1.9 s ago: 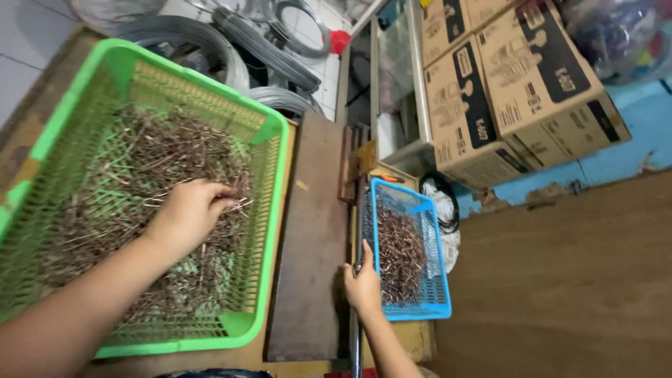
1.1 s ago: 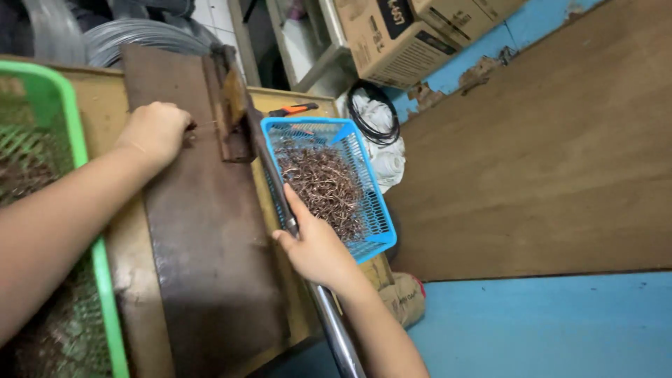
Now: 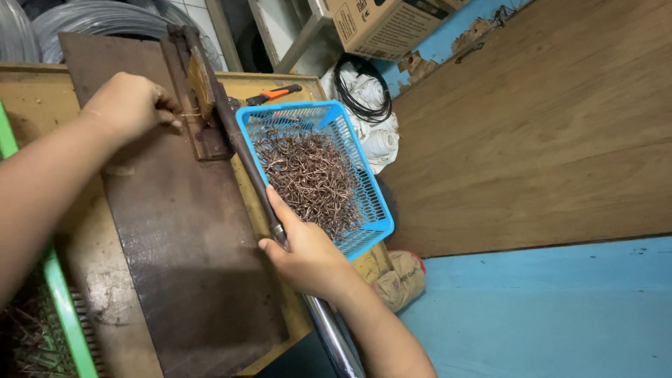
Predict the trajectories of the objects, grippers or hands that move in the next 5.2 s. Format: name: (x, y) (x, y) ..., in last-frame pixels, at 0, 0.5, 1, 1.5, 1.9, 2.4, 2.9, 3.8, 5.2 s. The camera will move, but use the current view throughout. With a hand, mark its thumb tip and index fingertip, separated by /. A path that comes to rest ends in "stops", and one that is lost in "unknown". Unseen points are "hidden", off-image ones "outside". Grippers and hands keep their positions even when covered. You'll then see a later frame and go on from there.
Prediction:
long metal press lever: (278, 231) (269, 239) (263, 245) (261, 235) (257, 240) (255, 236) (257, 234) (254, 247) (278, 225)
U-shaped copper wire: (189, 112) (213, 106) (213, 108) (225, 109) hidden hidden hidden hidden hidden
left hand: (171, 118)/(170, 112) (188, 110)/(187, 96) (189, 116)/(176, 79) (305, 205)/(306, 167) (300, 204)/(304, 170) (297, 202)/(309, 170) (297, 202)/(309, 167) (262, 176)/(262, 155) (165, 169)/(168, 176)
right hand: (270, 245)/(272, 188) (259, 253)/(264, 197) (254, 255)/(260, 202) (248, 252)/(261, 237) (247, 254)/(257, 239) (251, 252)/(252, 238) (247, 245)/(256, 241) (244, 253)/(262, 215) (265, 240)/(277, 171)

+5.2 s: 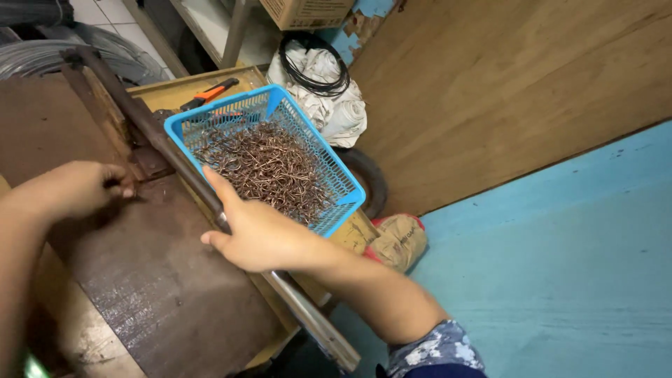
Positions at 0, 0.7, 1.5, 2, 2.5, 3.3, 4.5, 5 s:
long metal press lever: (224, 219) (229, 255) (251, 230) (246, 231) stops
left hand: (118, 193)/(123, 199) (83, 173)/(74, 122) (95, 342)/outside outside outside outside outside outside
right hand: (210, 237)/(211, 167) (218, 268)/(220, 221) (239, 243)/(236, 198) (236, 243)/(231, 202) (232, 247)/(231, 205) stops

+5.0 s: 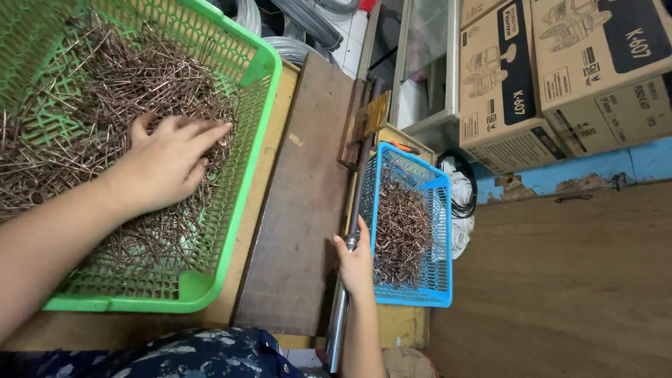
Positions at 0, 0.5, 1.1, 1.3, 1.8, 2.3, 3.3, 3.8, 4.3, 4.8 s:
long metal press lever: (352, 240) (350, 243) (350, 240) (351, 243) (380, 236) (385, 228) (370, 235) (370, 231) (361, 229) (360, 228)
U-shaped copper wire: hidden hidden (168, 93) (198, 105) (324, 111) (336, 116) (355, 122) (362, 125) (363, 126) (377, 121)
left hand: (196, 162)/(226, 124) (173, 108)/(170, 70) (166, 109)/(169, 73) (189, 120)/(196, 100) (325, 110)/(322, 102) (339, 114)/(331, 109) (350, 116)/(343, 112) (348, 120)/(347, 118) (351, 120)/(349, 119) (397, 167)/(413, 144)
right hand: (337, 241)/(358, 217) (335, 241)/(358, 217) (336, 240)/(357, 216) (337, 242)/(365, 212) (366, 239)/(389, 205) (368, 228)/(390, 195) (355, 235)/(378, 203) (359, 232)/(379, 202) (352, 230)/(373, 201) (347, 225)/(365, 206)

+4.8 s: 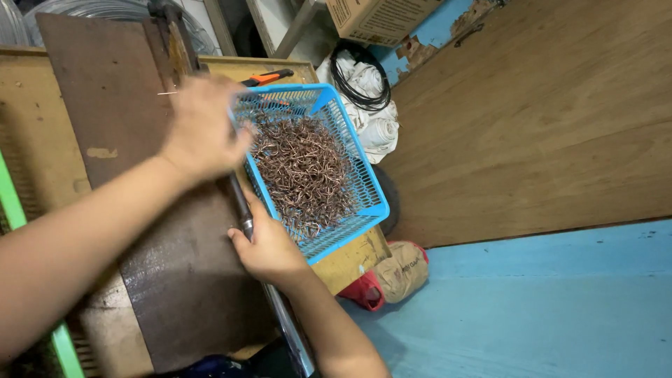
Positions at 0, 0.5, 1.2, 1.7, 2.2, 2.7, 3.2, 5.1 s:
long metal press lever: (247, 225) (243, 225) (242, 221) (242, 219) (242, 214) (247, 232) (265, 192) (244, 236)
left hand: (249, 128)/(247, 91) (285, 188)/(280, 157) (278, 181)/(282, 148) (278, 180)/(288, 142) (278, 179)/(286, 139) (171, 88)/(149, 75) (154, 88)/(165, 86) outside
right hand: (226, 236)/(241, 195) (227, 237)/(243, 213) (236, 237)/(246, 206) (237, 234)/(250, 206) (235, 229)/(248, 201) (236, 239)/(251, 187) (255, 203)/(261, 149) (235, 246)/(245, 197)

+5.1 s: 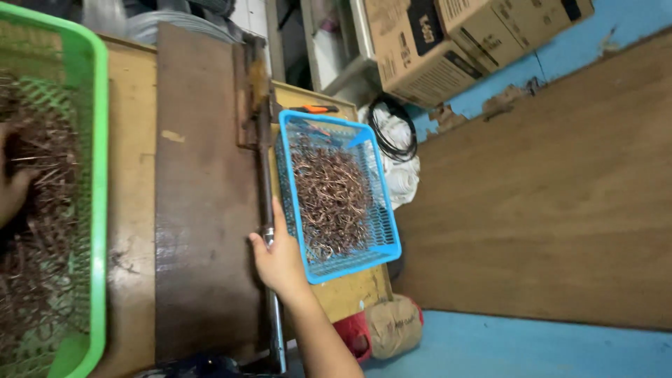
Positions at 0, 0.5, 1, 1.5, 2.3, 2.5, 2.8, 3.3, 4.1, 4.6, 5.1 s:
left hand: (33, 163)/(27, 120) outside outside outside outside/(6, 147) (4, 168)/(9, 151) outside outside/(19, 170) (20, 182)/(32, 147) outside/(10, 130) (2, 210)/(6, 180)

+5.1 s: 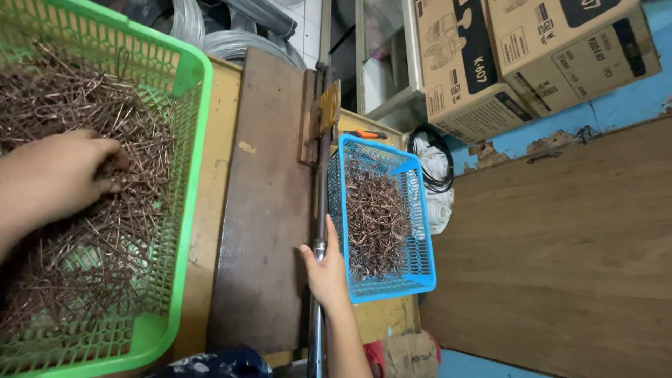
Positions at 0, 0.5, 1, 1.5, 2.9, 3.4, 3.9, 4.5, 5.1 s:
long metal press lever: (319, 248) (318, 249) (318, 247) (318, 249) (318, 247) (319, 248) (318, 248) (317, 249) (362, 218)
U-shaped copper wire: hidden hidden hidden hidden hidden hidden (79, 202) (243, 88) (298, 117)
left hand: (105, 191)/(113, 166) (110, 137)/(117, 127) (79, 112)/(100, 104) (112, 153)/(110, 112) (92, 121)/(85, 78) (55, 192)/(47, 183) (75, 200)/(73, 193) (238, 75)/(249, 83) (291, 118)/(286, 120)
right hand: (304, 250)/(329, 218) (304, 251)/(329, 218) (303, 251)/(327, 217) (303, 251)/(328, 218) (303, 250)/(328, 218) (305, 251)/(328, 219) (303, 250)/(328, 218) (306, 253)/(331, 215) (356, 228)/(366, 186)

